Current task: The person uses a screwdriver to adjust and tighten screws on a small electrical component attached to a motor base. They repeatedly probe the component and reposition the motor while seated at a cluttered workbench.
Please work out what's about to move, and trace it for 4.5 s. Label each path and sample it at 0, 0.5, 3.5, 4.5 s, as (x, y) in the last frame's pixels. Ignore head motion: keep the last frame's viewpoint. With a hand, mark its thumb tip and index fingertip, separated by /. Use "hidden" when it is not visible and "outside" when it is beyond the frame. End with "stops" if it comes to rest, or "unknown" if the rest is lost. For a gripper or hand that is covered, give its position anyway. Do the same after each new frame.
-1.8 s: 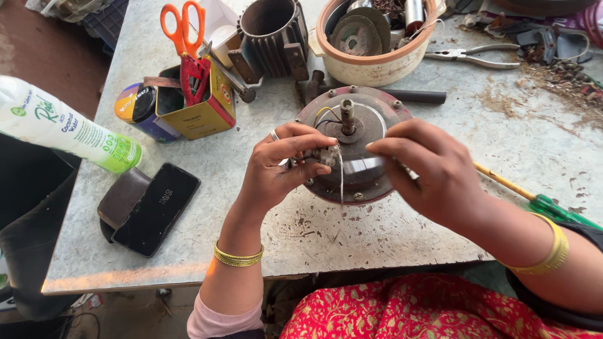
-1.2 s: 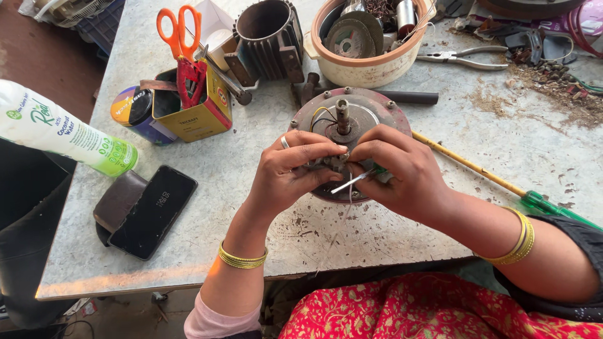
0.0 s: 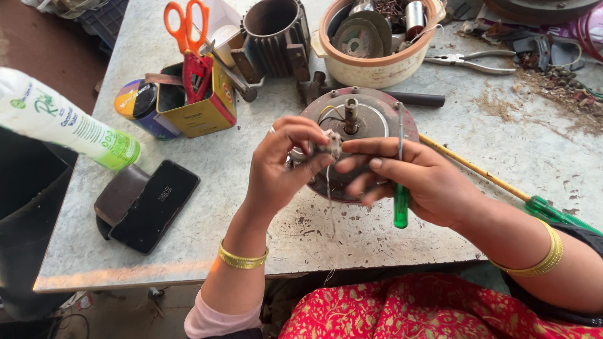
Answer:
small green-handled screwdriver: (400, 179) (392, 182) hidden (439, 68)
grey terminal connector with ring: (322, 147) (330, 157) hidden (308, 139)
white wire piece: (329, 190) (326, 272) (332, 189) (330, 189)
left hand: (337, 160)/(328, 138) (347, 174)/(345, 151) (297, 134)/(309, 129) (292, 132)/(303, 120)
right hand: (380, 161)/(351, 150) (368, 168)/(345, 158) (385, 296)/(379, 289) (421, 84)/(413, 58)

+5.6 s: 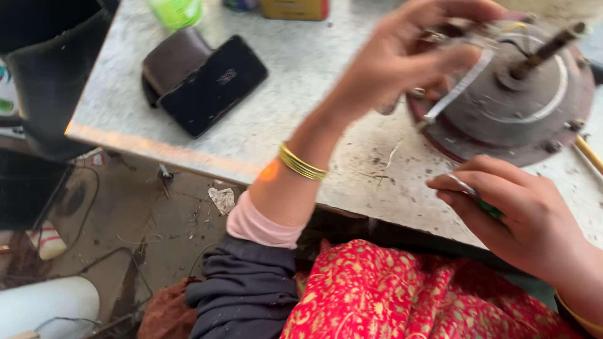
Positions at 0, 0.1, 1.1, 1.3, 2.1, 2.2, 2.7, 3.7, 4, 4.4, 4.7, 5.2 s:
small green-handled screwdriver: (479, 199) (481, 202) outside outside (539, 108) (536, 114) (580, 93) (540, 116) (529, 104) (536, 107) (520, 106) (556, 113)
grey terminal connector with ring: (471, 38) (491, 55) (451, 40) (443, 37) (450, 58) (452, 55) (455, 50) (445, 68) (437, 62) (437, 59) (437, 59) (446, 50)
white wire piece: (443, 104) (443, 116) (420, 152) (416, 159) (375, 122) (442, 118) (454, 104) (445, 127) (461, 121) (467, 115) (478, 123) (455, 111)
left hand: (470, 62)/(480, 20) (501, 83)/(509, 36) (470, 73)/(471, 16) (453, 57)/(465, 11) (443, 72)/(458, 39) (445, 68)/(457, 37) (446, 64)/(455, 34) (448, 90)/(451, 33) (446, 92)/(442, 37) (442, 93)/(440, 37) (445, 90)/(441, 31) (449, 72)/(435, 26)
right hand: (448, 199)/(440, 185) (439, 194)/(428, 180) (413, 95)/(409, 84) outside (526, 144)/(519, 75) (529, 142)/(519, 83) (574, 115)/(571, 70) (553, 134)/(531, 107) (549, 140)/(539, 101) (539, 143)/(549, 105) (533, 142)/(532, 98) (552, 139)/(552, 92)

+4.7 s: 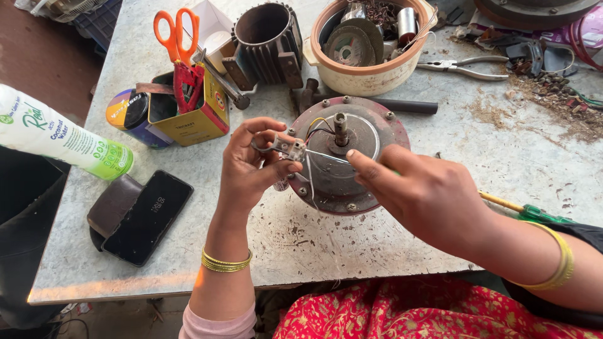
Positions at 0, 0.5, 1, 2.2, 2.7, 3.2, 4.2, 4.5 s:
small green-handled screwdriver: (351, 164) (362, 167) (345, 171) (389, 147) (375, 155) (360, 163) (365, 169) (366, 172)
grey terminal connector with ring: (285, 147) (285, 142) (287, 145) (322, 177) (298, 152) (284, 138) (286, 145) (288, 146)
white wire piece: (312, 191) (286, 191) (295, 177) (381, 187) (293, 311) (348, 312) stops
left hand: (300, 166)/(281, 128) (290, 157)/(274, 127) (283, 155)/(274, 126) (331, 195)/(328, 159) (304, 164)/(299, 139) (267, 138)/(274, 118) (271, 140)/(284, 118) (292, 159)/(286, 125)
right hand: (371, 186)/(355, 157) (371, 185)/(351, 156) (368, 198)/(348, 166) (364, 163)/(365, 163) (337, 304)/(301, 278) (365, 179)/(345, 150) (372, 185)/(349, 160) (374, 187)/(349, 161)

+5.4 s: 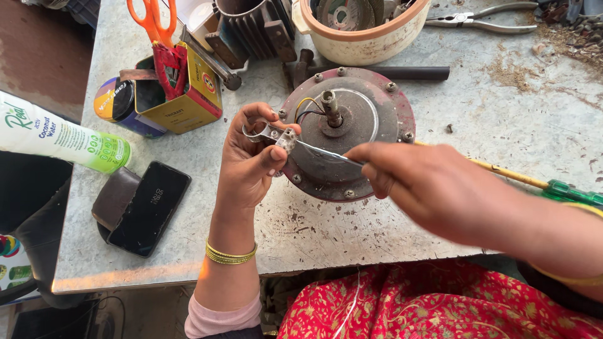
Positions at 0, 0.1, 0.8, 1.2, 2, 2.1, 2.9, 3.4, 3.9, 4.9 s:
small green-handled screwdriver: (360, 164) (361, 161) (370, 153) (348, 150) (362, 146) (365, 151) (357, 154) (360, 152) (347, 145) (358, 149)
right hand: (367, 176)/(351, 153) (369, 167)/(353, 153) (385, 176)/(349, 142) (374, 174)/(360, 145) (367, 166)/(368, 137) (365, 167)/(362, 137) (364, 170)/(353, 142) (365, 167)/(353, 139) (367, 165)/(351, 137) (367, 168)/(360, 139)

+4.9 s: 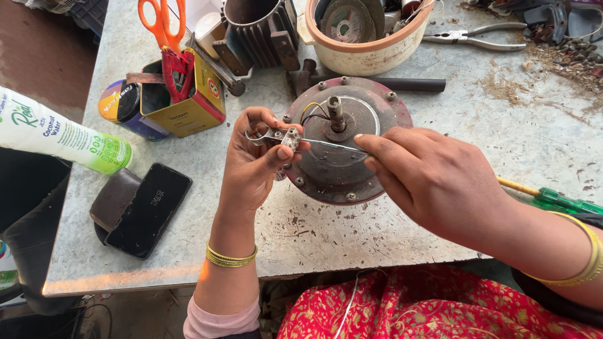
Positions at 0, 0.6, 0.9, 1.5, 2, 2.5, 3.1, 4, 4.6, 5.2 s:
small green-handled screwdriver: (362, 151) (358, 155) (364, 156) (375, 158) (373, 148) (380, 155) (379, 156) (378, 160) (377, 163) (384, 160)
grey terminal connector with ring: (281, 137) (279, 137) (281, 137) (276, 135) (315, 165) (318, 183) (315, 179) (315, 188) stops
left hand: (287, 149)/(273, 124) (285, 148)/(272, 124) (286, 149)/(272, 123) (280, 145)/(270, 123) (331, 182)/(311, 154) (334, 199)/(322, 171) (330, 194)/(321, 168) (329, 204)/(321, 176) (326, 201)/(315, 166) (332, 207)/(310, 167)
right hand: (369, 170)/(364, 141) (366, 169)/(359, 147) (367, 175)/(358, 145) (368, 170)/(368, 150) (344, 164)/(332, 150) (347, 176)/(331, 165) (349, 174)/(335, 166) (352, 173)/(347, 171) (346, 180)/(336, 170) (351, 177)/(343, 174)

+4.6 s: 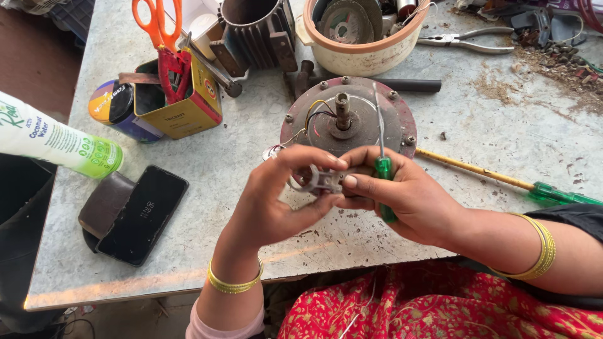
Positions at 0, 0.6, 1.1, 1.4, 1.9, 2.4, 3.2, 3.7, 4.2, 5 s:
small green-handled screwdriver: (383, 160) (389, 157) (392, 175) (388, 179) (386, 180) (382, 175) (378, 173) (382, 156) (386, 166) (366, 239)
grey terminal connector with ring: (318, 181) (321, 182) (320, 180) (318, 180) (320, 181) (318, 180) (321, 166) (320, 162) (278, 134) (221, 122)
left hand: (335, 198)/(327, 162) (342, 204)/(321, 164) (342, 207)/(320, 161) (340, 206)/(318, 161) (340, 207)/(321, 162) (339, 206)/(320, 161) (339, 188)/(322, 147) (343, 182)/(319, 146) (302, 149)/(274, 124) (241, 122)/(235, 114)
right hand: (353, 178)/(342, 168) (358, 174)/(349, 172) (356, 191)/(357, 179) (354, 188)/(352, 178) (352, 189)/(355, 185) (354, 188)/(355, 179) (357, 176)/(357, 164) (360, 161)/(355, 156) (363, 191)/(363, 183) (380, 244)/(365, 234)

